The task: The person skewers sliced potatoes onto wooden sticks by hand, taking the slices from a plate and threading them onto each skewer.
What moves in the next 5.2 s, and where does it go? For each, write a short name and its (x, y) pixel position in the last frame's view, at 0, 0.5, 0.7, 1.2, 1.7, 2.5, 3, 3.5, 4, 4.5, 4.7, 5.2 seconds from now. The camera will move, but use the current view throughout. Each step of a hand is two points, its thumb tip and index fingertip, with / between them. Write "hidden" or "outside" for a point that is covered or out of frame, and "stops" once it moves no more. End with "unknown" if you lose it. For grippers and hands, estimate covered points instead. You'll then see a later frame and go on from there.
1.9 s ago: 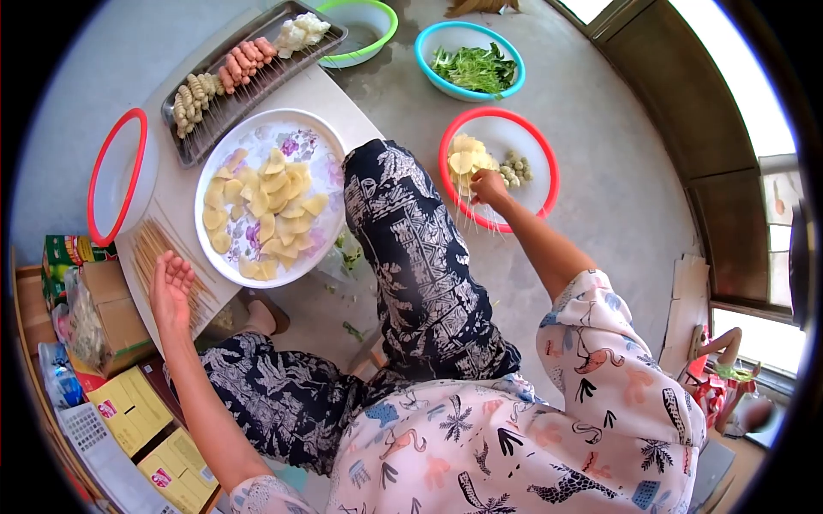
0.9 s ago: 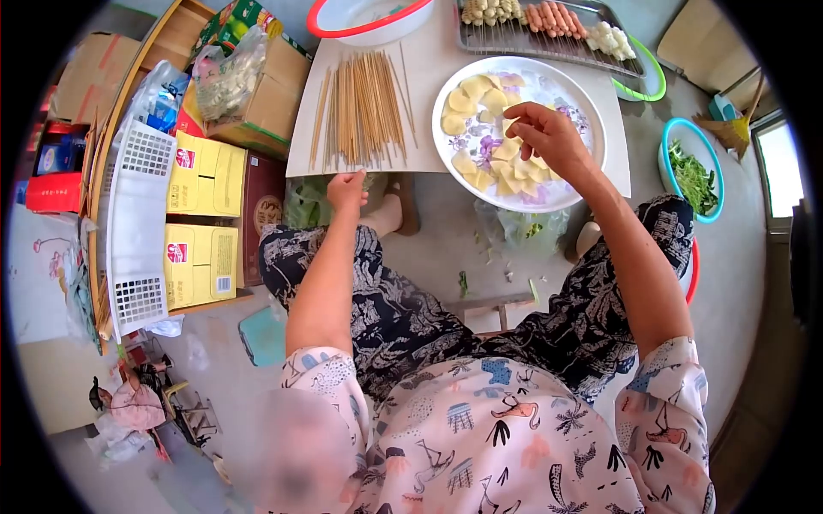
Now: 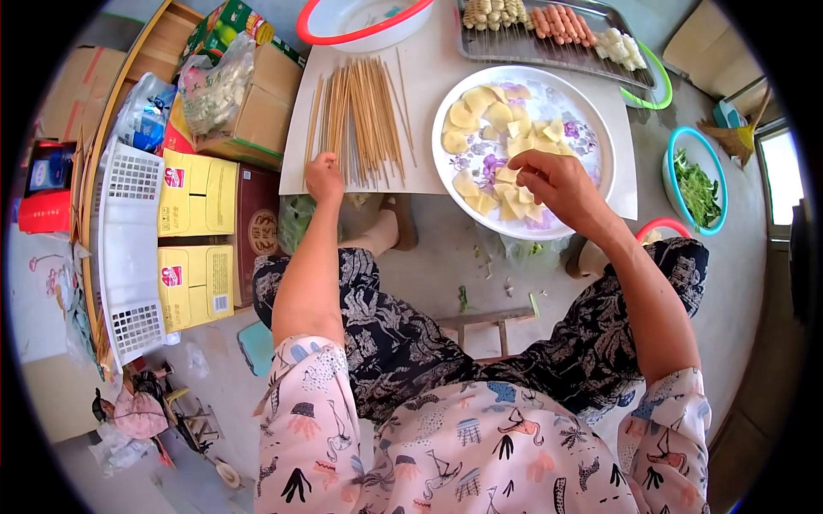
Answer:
left hand: (333, 165)/(334, 159) (337, 162)/(334, 158) (343, 160)/(338, 162) (345, 162)/(342, 169) (368, 157)/(361, 160) (353, 148)/(349, 148) (343, 149)/(340, 152) (352, 144)/(346, 148) (382, 134)/(370, 138) (387, 129)/(376, 121) (380, 127)/(373, 119) (360, 161)/(355, 162)

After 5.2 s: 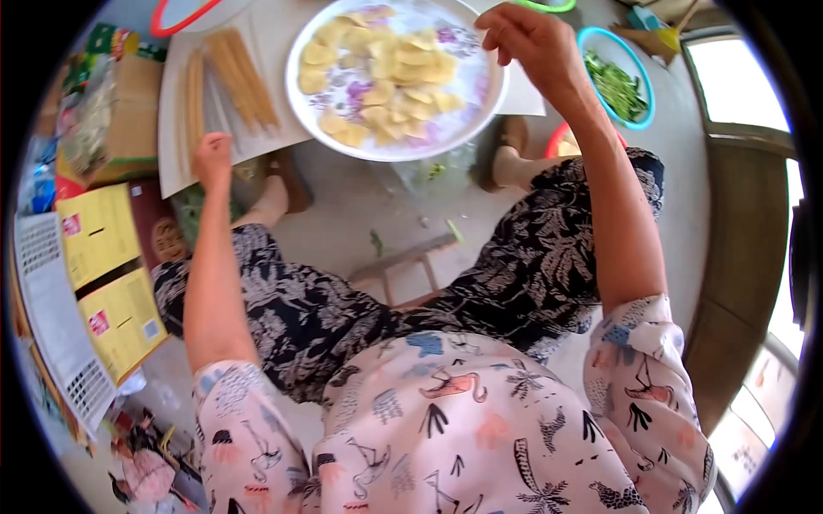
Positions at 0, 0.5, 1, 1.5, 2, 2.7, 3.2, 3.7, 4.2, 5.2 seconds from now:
thin metal skewer: hidden hidden hidden hidden (204, 133) (360, 215) (563, 64) (593, 55) (560, 62) (534, 57)
left hand: (225, 135)/(222, 137) (222, 140)/(218, 140) (210, 155)/(210, 157) (223, 154)/(218, 154) (222, 153)/(221, 160) (365, 249)/(363, 251) (442, 122)/(440, 104) (406, 68)/(405, 47) (345, 69)/(354, 56) (380, 74)/(380, 71)
right hand: (491, 22)/(484, 28) (551, 142)/(554, 145) (490, 199)/(486, 189) (458, 204)/(451, 193) (450, 221)/(447, 211) (355, 134)/(346, 147) (587, 22)/(555, 9) (607, 23)/(572, 13) (575, 14)/(533, 10) (539, 26)/(508, 26)

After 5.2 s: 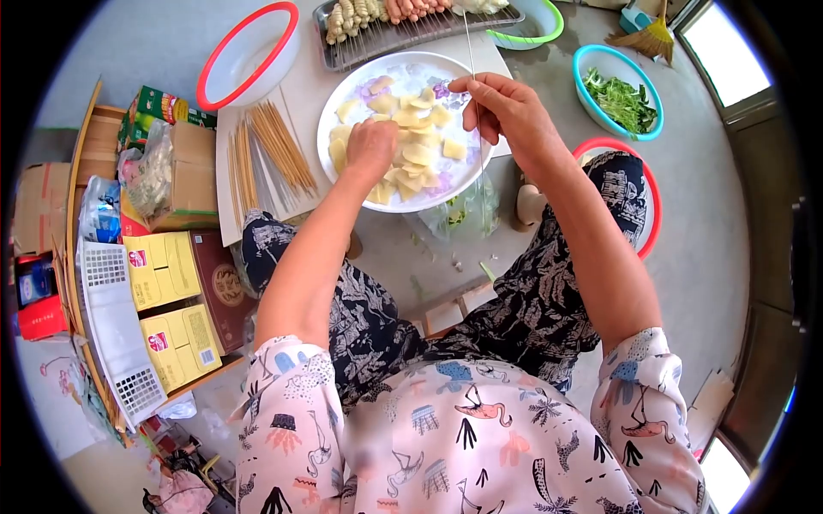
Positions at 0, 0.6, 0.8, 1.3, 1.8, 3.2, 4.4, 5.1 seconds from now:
thin metal skewer: (477, 109) (391, 142) (384, 145) (385, 151) (387, 146) (399, 143) (468, 125) (411, 141)
potato slice: (378, 126) (343, 93) (332, 88) (327, 92) (331, 96) (357, 110) (448, 68) (385, 122)
potato slice: hidden hidden hidden hidden hidden hidden (380, 109) (324, 90)
left hand: (392, 139)/(392, 136) (336, 96)/(337, 95) (327, 94)/(326, 93) (317, 95)/(319, 97) (320, 99)/(327, 99) (345, 111)/(351, 113) (399, 129)/(402, 112) (324, 101)/(324, 94)
right hand: (473, 85)/(454, 91) (398, 145)/(385, 146) (389, 149)/(374, 150) (384, 152)/(372, 152) (392, 150)/(381, 143) (398, 145)/(389, 142) (460, 103)/(451, 105) (421, 149)/(406, 146)

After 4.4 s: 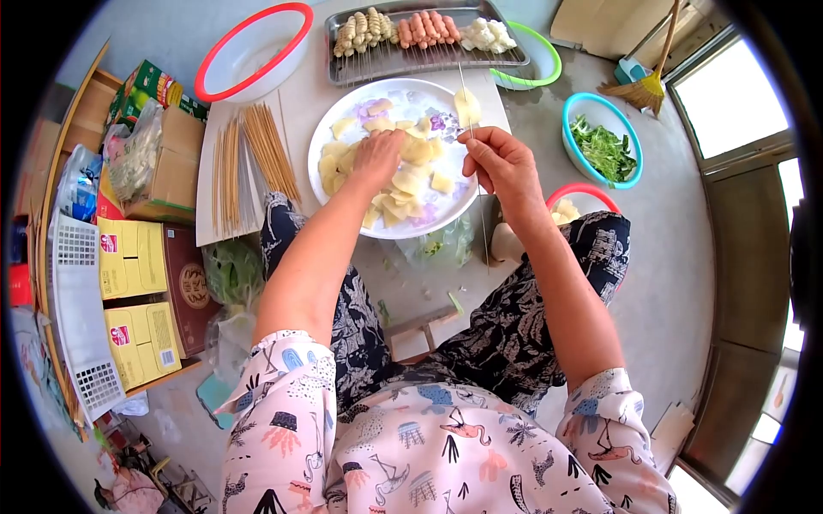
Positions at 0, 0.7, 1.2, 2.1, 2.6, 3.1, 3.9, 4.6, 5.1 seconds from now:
thin metal skewer: (476, 164) (418, 171) (401, 188) (400, 193) (398, 193) (397, 195) (394, 194) (395, 189) (393, 186)
potato slice: (467, 108) (396, 148) (369, 156) (367, 156) (365, 157) (365, 157) (360, 157) (366, 148) (364, 139)
potato slice: (381, 131) (339, 105) (330, 104) (326, 112) (328, 111) (329, 111) (326, 109) (337, 119) (339, 124)
left hand: (396, 154)/(402, 138) (337, 115)/(337, 108) (327, 115)/(328, 108) (324, 121)/(324, 114) unknown
right hand: (472, 143)/(462, 143) (427, 180)/(412, 175) (397, 184)/(384, 181) (392, 190)/(382, 185) (389, 189)/(379, 187) (387, 189)/(379, 188) (384, 190)/(376, 191) (384, 182)/(376, 180) (387, 184)/(380, 179)

